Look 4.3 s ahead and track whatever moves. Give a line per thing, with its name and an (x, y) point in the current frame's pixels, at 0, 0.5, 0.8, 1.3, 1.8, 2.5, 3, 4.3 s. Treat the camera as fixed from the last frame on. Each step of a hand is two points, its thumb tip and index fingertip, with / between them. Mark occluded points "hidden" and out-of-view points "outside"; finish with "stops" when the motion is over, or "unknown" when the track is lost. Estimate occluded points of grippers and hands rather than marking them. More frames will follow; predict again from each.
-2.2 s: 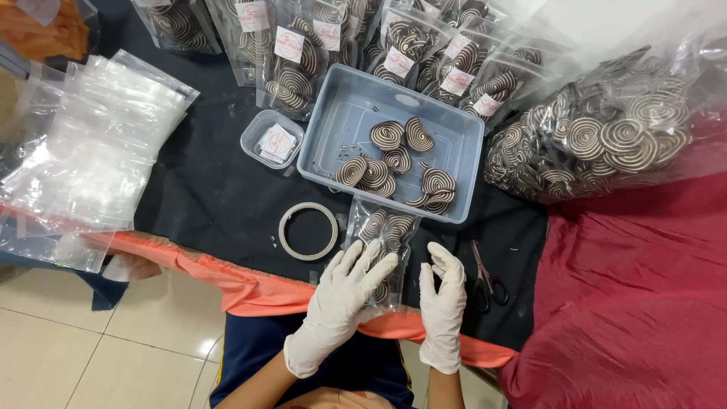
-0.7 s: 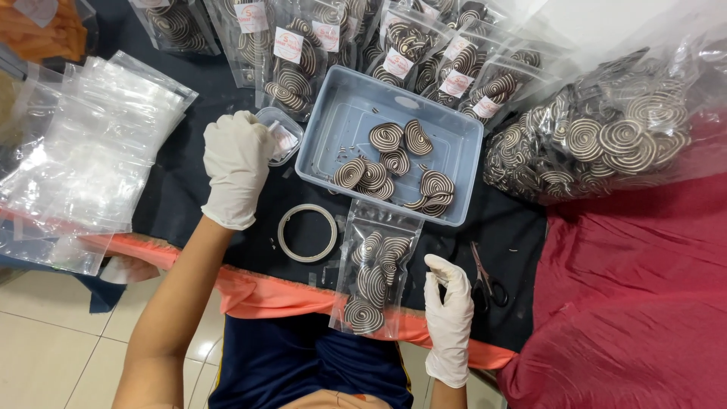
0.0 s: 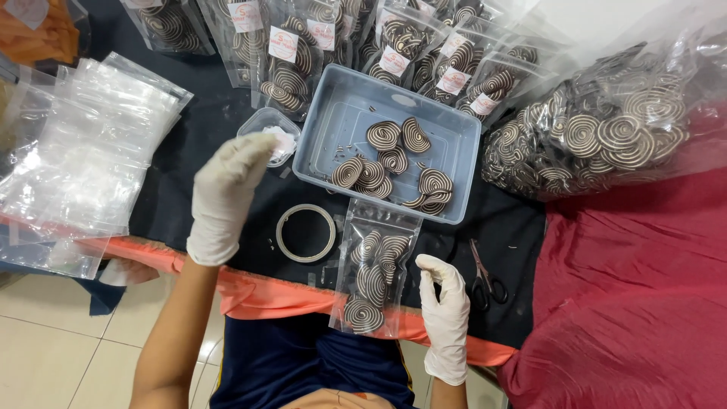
roll of clear tape: (306, 233) (306, 233) (306, 233) (306, 233) (306, 234) (365, 250) (382, 269) (375, 284)
small white paper label with red print: (273, 139) (380, 264) stops
left hand: (274, 154)/(272, 142) (358, 276)/(381, 266) (374, 287)/(377, 271) (343, 271)/(334, 211) (316, 262)/(311, 196) (382, 287)/(353, 218) (391, 295)/(369, 238) (355, 290)/(376, 275)
right hand: (426, 274)/(423, 259) (419, 273)/(420, 256) (397, 280)/(401, 261) (386, 281)/(386, 257) (387, 281)/(384, 261) (383, 288)/(402, 243) (391, 313)/(408, 264) (394, 286)/(409, 281)

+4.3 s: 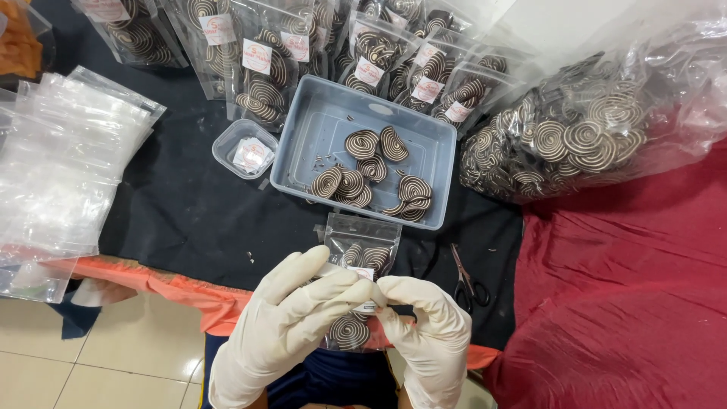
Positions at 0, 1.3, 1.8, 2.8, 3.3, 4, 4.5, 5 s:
roll of clear tape: (354, 295) (391, 247) (371, 246) (374, 252) (376, 253) (375, 247) (374, 249) (394, 252)
left hand: (333, 302)/(352, 287) (364, 298)/(388, 262) (367, 300)/(394, 292) (361, 295)/(394, 273) (359, 295)/(390, 276) (358, 284)/(392, 268) (364, 282)/(396, 269) (336, 301)/(367, 272)
right hand: (372, 296)/(386, 291) (374, 294)/(361, 282) (380, 276)/(357, 278) (358, 304)/(360, 293) (357, 307)/(369, 279) (358, 298)/(363, 282) (360, 299)/(366, 277) (371, 292)/(360, 279)

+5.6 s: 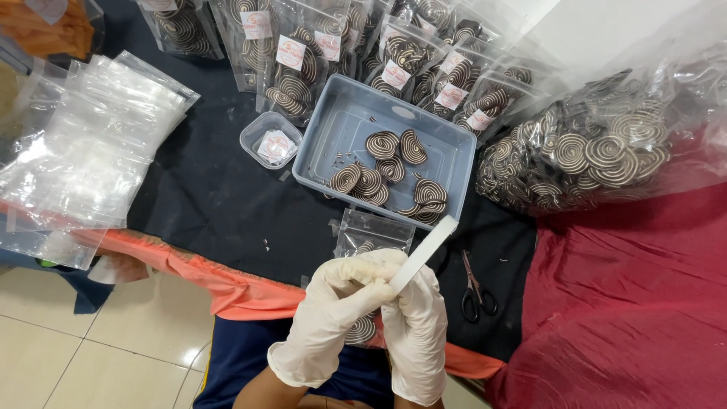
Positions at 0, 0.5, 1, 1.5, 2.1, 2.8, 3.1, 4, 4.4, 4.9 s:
roll of clear tape: (423, 256) (417, 252) (414, 238) (409, 234) (410, 244) (361, 285) (354, 288) (361, 304) (369, 300) (377, 295)
left hand: (397, 286)/(406, 293) (395, 299)/(414, 288) (397, 271)/(410, 283) (392, 255)/(413, 275) (397, 325)/(378, 222) (374, 320)/(390, 248) (368, 342)/(381, 249) (372, 356)/(391, 260) (379, 352)/(398, 254) (388, 346)/(401, 251)
right hand: (386, 285)/(371, 265) (391, 274)/(363, 265) (381, 266)/(368, 253) (378, 266)/(370, 270) (376, 276)/(366, 275) (398, 299)/(406, 284) (395, 282)/(397, 293) (409, 309)/(412, 300) (414, 298)/(407, 295) (426, 283)/(411, 276)

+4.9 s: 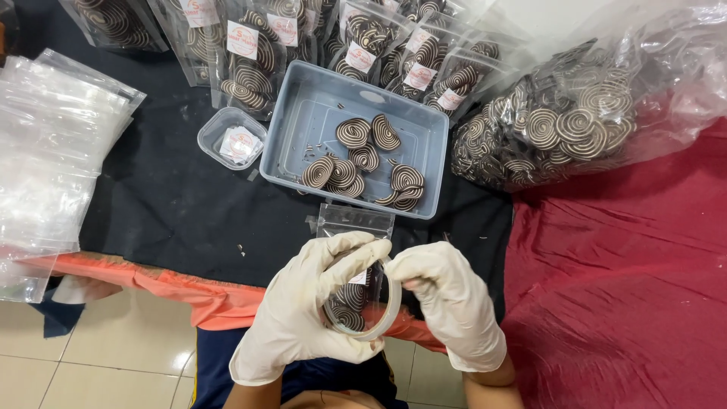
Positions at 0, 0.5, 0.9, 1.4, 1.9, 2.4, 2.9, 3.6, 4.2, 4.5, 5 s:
roll of clear tape: (361, 297) (363, 300) (361, 293) (352, 276) (349, 286) (350, 294) (336, 277) (330, 278) (341, 302) (340, 309) (336, 319)
left hand: (378, 345)/(383, 248) (380, 350)/(385, 250) (378, 339)/(380, 245) (375, 324)/(367, 231) (377, 334)/(366, 233) (375, 339)/(367, 243) (359, 321)/(349, 234) (357, 317)/(336, 227) (354, 340)/(358, 254) (349, 346)/(367, 270) (354, 367)/(364, 261)
right hand: (410, 280)/(395, 274) (408, 292)/(405, 283) (401, 280)/(393, 283) (430, 259)/(408, 268) (393, 279)/(381, 271) (395, 279)/(385, 285) (376, 260)/(375, 271) (367, 270)/(368, 239) (392, 264)/(386, 261) (395, 252)/(388, 253) (396, 230)/(394, 231)

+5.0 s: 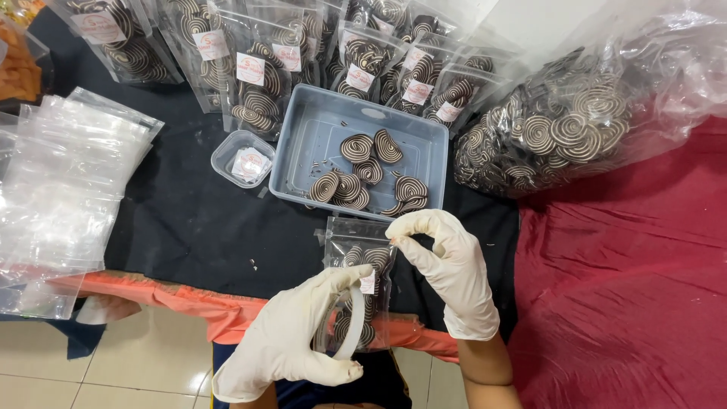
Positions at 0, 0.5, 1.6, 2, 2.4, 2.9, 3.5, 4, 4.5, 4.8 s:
roll of clear tape: (343, 324) (342, 346) (331, 336) (323, 325) (322, 317) (319, 320) (319, 331) (322, 336) (315, 338) (304, 341)
black-handled scissors: hidden hidden (466, 277) (466, 277) (464, 278) (459, 282) (394, 304) (385, 302) (384, 304) (391, 299)
left hand: (361, 369)/(368, 268) (361, 383)/(371, 248) (349, 362)/(359, 237) (342, 356)/(364, 239) (342, 344)/(354, 223) (339, 341)/(353, 222) (344, 358)/(371, 238) (343, 359)/(377, 247) (331, 361)/(375, 248) (323, 366)/(362, 241)
right hand: (397, 236)/(395, 237) (379, 244)/(378, 248) (464, 292)/(462, 278) (470, 291)/(482, 281) (466, 301)/(475, 291) (463, 302)/(469, 288) (399, 319)/(409, 310) (396, 322)/(400, 311) (404, 325)/(395, 308) (398, 320)/(390, 313)

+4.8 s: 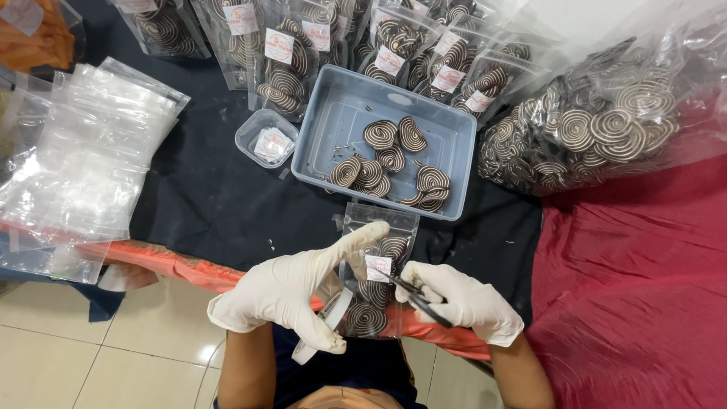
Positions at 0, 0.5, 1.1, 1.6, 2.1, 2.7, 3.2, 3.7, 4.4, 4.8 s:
roll of clear tape: (323, 325) (315, 295) (309, 226) (313, 224) stops
black-handled scissors: (409, 290) (451, 284) (447, 282) (437, 286) (438, 298) (472, 274) (471, 264) stops
left hand: (342, 351)/(386, 229) (332, 316)/(363, 228) (343, 226)/(346, 209) (381, 254)/(382, 249) (361, 216)/(358, 224) (368, 268)/(356, 269) (397, 299)/(386, 284) (390, 280)/(388, 267) (350, 266)/(348, 198) (372, 284)/(367, 213)
right hand: (415, 311)/(407, 303) (488, 312)/(435, 300) (487, 302)/(438, 301) (474, 307)/(433, 310) (445, 299)/(428, 300) (483, 279)/(482, 273) (398, 282)/(387, 277) (383, 293)/(388, 289) (383, 280)/(383, 280) (383, 275)/(383, 275)

